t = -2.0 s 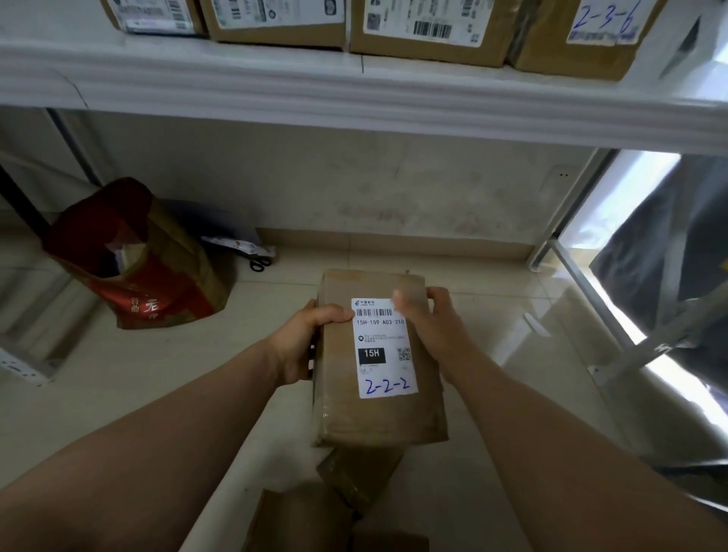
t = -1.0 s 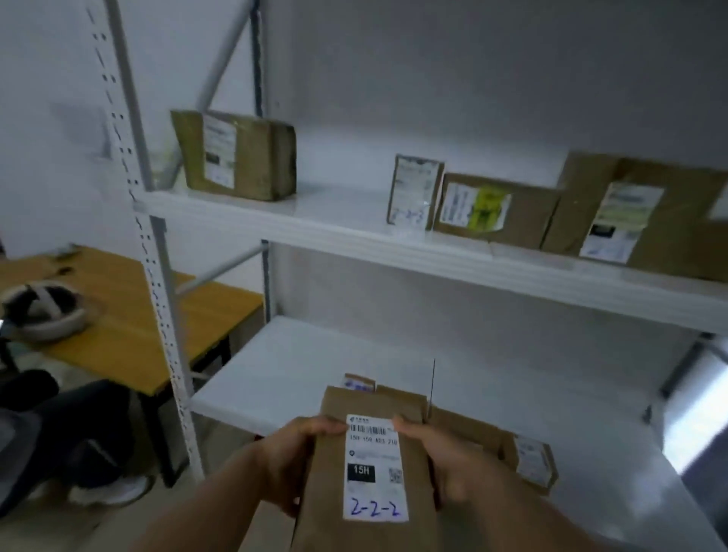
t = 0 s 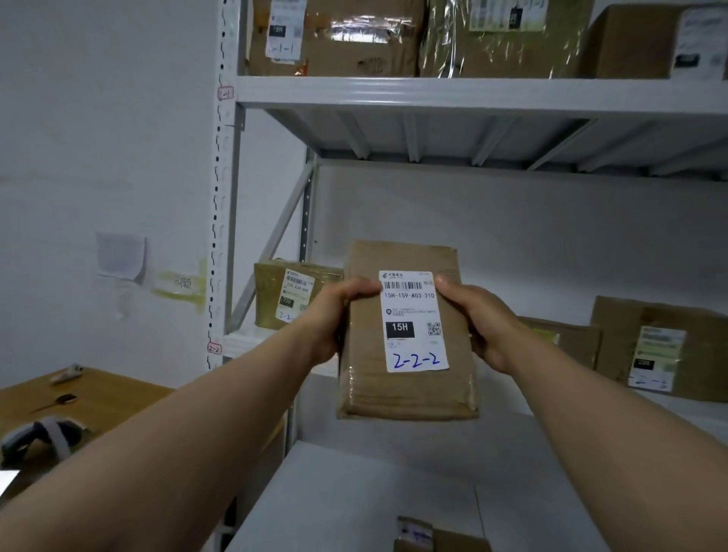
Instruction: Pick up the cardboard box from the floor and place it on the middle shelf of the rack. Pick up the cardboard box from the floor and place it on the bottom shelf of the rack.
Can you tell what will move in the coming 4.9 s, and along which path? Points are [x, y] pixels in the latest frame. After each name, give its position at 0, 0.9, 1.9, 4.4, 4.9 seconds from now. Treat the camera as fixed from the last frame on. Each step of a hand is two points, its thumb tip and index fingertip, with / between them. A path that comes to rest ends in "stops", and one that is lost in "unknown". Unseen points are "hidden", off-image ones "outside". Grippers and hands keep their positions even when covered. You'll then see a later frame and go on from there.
large cardboard box marked 2-2-2: [407, 330] [411, 286] [379, 295] hidden hidden
left hand: [382, 291]/[381, 294] [390, 265]/[390, 225] [366, 277]/[364, 236] outside outside
right hand: [431, 281]/[423, 295] [431, 273]/[440, 264] [397, 293]/[414, 276] unknown

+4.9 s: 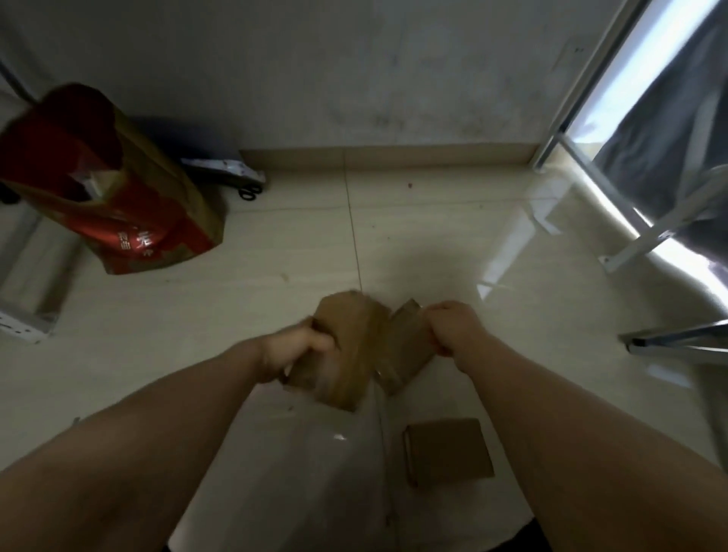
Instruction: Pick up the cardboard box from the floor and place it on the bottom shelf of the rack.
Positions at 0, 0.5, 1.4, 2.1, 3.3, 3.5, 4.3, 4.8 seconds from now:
cardboard box marked 2-3-1: [341, 349] [353, 259] [323, 356] hidden hidden hidden hidden hidden
left hand: [346, 351]/[330, 329] [309, 245]/[355, 266] [318, 310]/[318, 233] outside outside outside [170, 151]/[184, 170] unknown
right hand: [417, 317]/[420, 322] [403, 201]/[380, 229] [354, 278]/[373, 254] outside outside outside [205, 143]/[204, 168] [446, 400]/[459, 394]

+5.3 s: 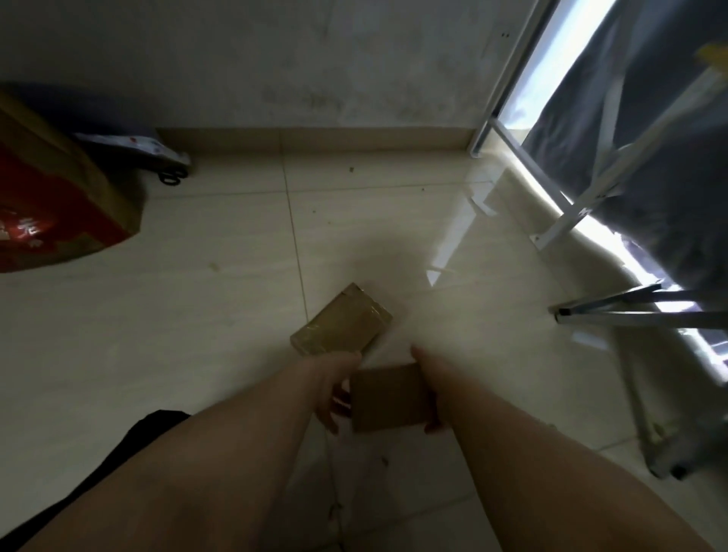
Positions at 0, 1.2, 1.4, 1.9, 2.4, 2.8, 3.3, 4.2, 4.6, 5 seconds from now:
small cardboard box with red-circled 2-3-7: [390, 397] [258, 137] [236, 185] [217, 117] outside outside outside outside stops
left hand: [366, 357]/[367, 391] [206, 156]/[210, 142] [166, 152]/[179, 109] outside outside outside outside outside [345, 269]/[363, 267] [333, 352]/[308, 305]
right hand: [405, 344]/[410, 374] [278, 95]/[296, 101] [287, 2]/[297, 64] [191, 43]/[200, 81] outside outside outside outside [390, 267]/[393, 276] [361, 326]/[366, 324]

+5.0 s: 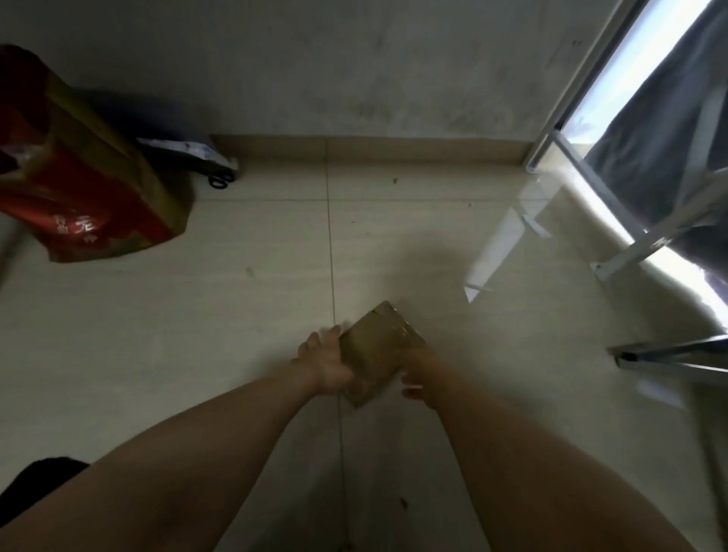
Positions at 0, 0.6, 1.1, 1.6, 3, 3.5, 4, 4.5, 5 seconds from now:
flat cardboard box with yellow tape marked 2-3-2: [378, 352] [378, 327] [338, 306] [324, 235] [147, 106] hidden hidden hidden hidden
left hand: [356, 377]/[336, 322] [376, 360]/[353, 329] [278, 269]/[322, 328] [232, 282]/[268, 274] outside unknown
right hand: [390, 352]/[395, 349] [420, 359]/[416, 365] [379, 271]/[395, 272] [354, 257]/[371, 249] [161, 84]/[210, 70] unknown

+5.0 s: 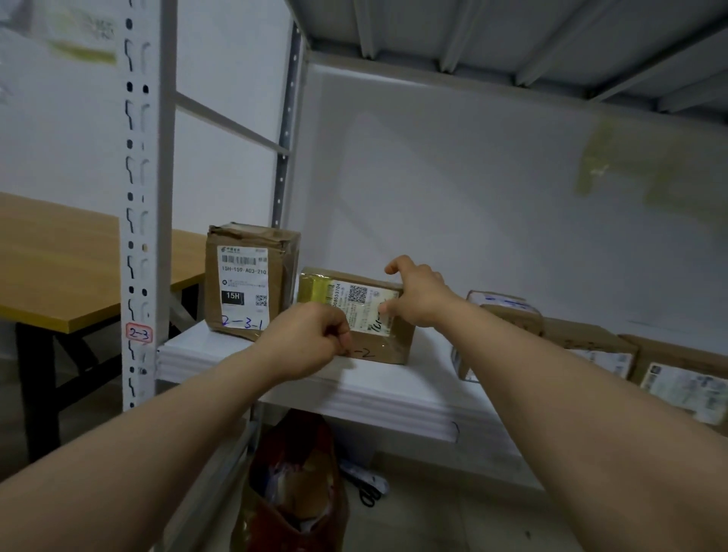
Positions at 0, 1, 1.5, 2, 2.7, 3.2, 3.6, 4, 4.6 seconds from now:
flat cardboard box with yellow tape marked 2-3-2: [355, 315] [365, 316] [365, 316] [365, 316] [353, 316] [345, 313] [340, 307] stops
narrow cardboard box with blue-topped label marked 2-3-3: [496, 330] [496, 330] [492, 339] [440, 327] [440, 327] [433, 328] [435, 325] [434, 315] [434, 315]
cardboard box marked 2-3-4: [589, 347] [589, 347] [589, 347] [589, 347] [589, 347] [589, 347] [589, 347] [568, 363] [525, 350]
left hand: [330, 339]/[349, 348] [478, 313]/[473, 329] [422, 296]/[444, 305] [422, 296]/[452, 260] [383, 321]/[398, 267] [382, 320]/[395, 274] [416, 321]/[421, 255] [569, 346]/[563, 285] [532, 364]/[530, 315]
right hand: [380, 306]/[388, 269] [514, 303]/[509, 274] [512, 348]/[503, 278] [456, 324]/[458, 293] [444, 344]/[443, 272] [437, 337]/[432, 275] [447, 333]/[447, 265] [596, 297]/[585, 298] [584, 313]/[576, 318]

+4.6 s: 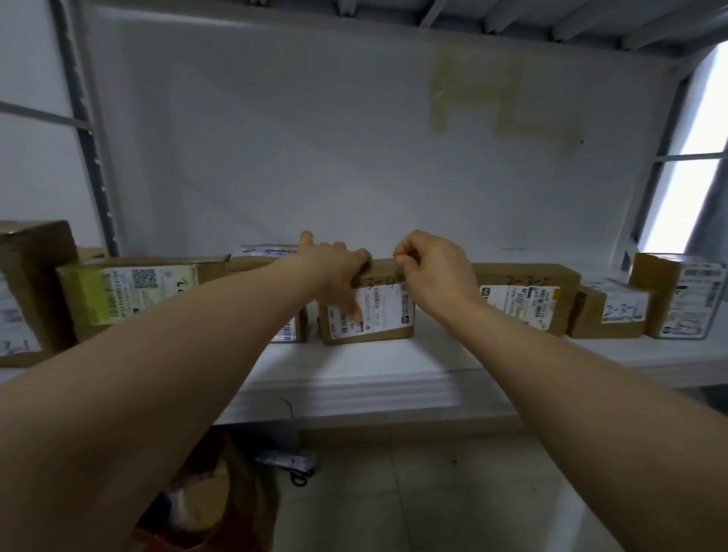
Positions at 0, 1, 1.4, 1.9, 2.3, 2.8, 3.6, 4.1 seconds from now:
cardboard box marked 2-3-5: [521, 299] [511, 303] [478, 299] [456, 301] [469, 294] stops
small cardboard box marked 2-3-6: [609, 310] [609, 310] [609, 310] [609, 310] [598, 309] [557, 310] [554, 306] [563, 294]
left hand: [367, 315]/[369, 263] [502, 291]/[493, 245] [467, 289]/[464, 244] [445, 290]/[443, 241] [553, 344]/[528, 344] [517, 326]/[503, 330] [516, 325]/[505, 327] [666, 338]/[642, 337]
right hand: [402, 250]/[396, 258] [540, 264]/[529, 236] [526, 283]/[504, 255] [489, 285]/[470, 261] [588, 292]/[580, 261] [557, 308]/[543, 281] [562, 288]/[544, 258] [667, 267]/[708, 235]

